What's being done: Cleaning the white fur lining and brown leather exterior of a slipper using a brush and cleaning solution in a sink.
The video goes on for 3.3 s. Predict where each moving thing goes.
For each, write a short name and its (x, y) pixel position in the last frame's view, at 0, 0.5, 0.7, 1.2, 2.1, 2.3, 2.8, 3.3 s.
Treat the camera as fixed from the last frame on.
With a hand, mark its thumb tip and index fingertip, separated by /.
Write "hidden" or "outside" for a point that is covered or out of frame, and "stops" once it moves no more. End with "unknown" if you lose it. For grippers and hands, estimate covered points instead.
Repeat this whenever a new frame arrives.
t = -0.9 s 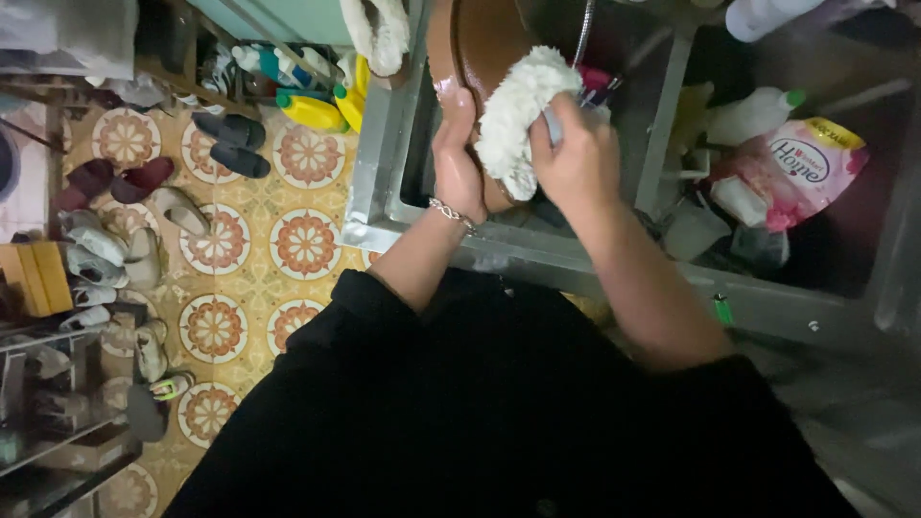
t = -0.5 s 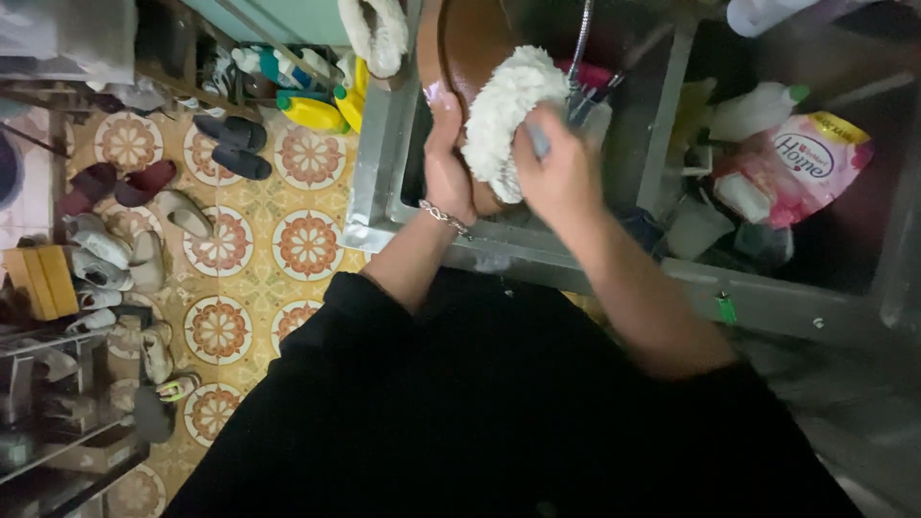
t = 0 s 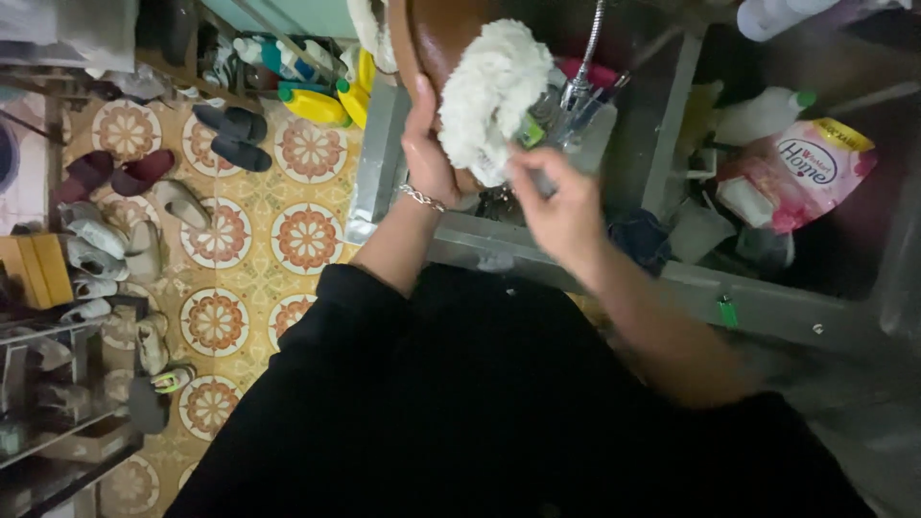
brown slipper with white fur lining: (468, 79) (490, 91) (443, 77) (458, 82) (382, 211) (378, 208) (362, 221) (362, 221)
small white and grey scrub brush: (521, 163) (541, 130) (507, 177) (519, 133) (521, 60) stops
left hand: (430, 81)/(485, 61) (441, 93)/(489, 89) (403, 89)/(451, 66) (416, 75)/(465, 70) (380, 223)/(343, 190) (368, 234)/(340, 200) (340, 235)/(303, 193) (297, 295)/(273, 276)
right hand: (512, 160)/(513, 153) (510, 132)/(510, 121) (497, 177)/(496, 165) (489, 134)/(494, 127) (606, 103)/(600, 101) (573, 97)/(561, 94) (599, 82)/(583, 84) outside

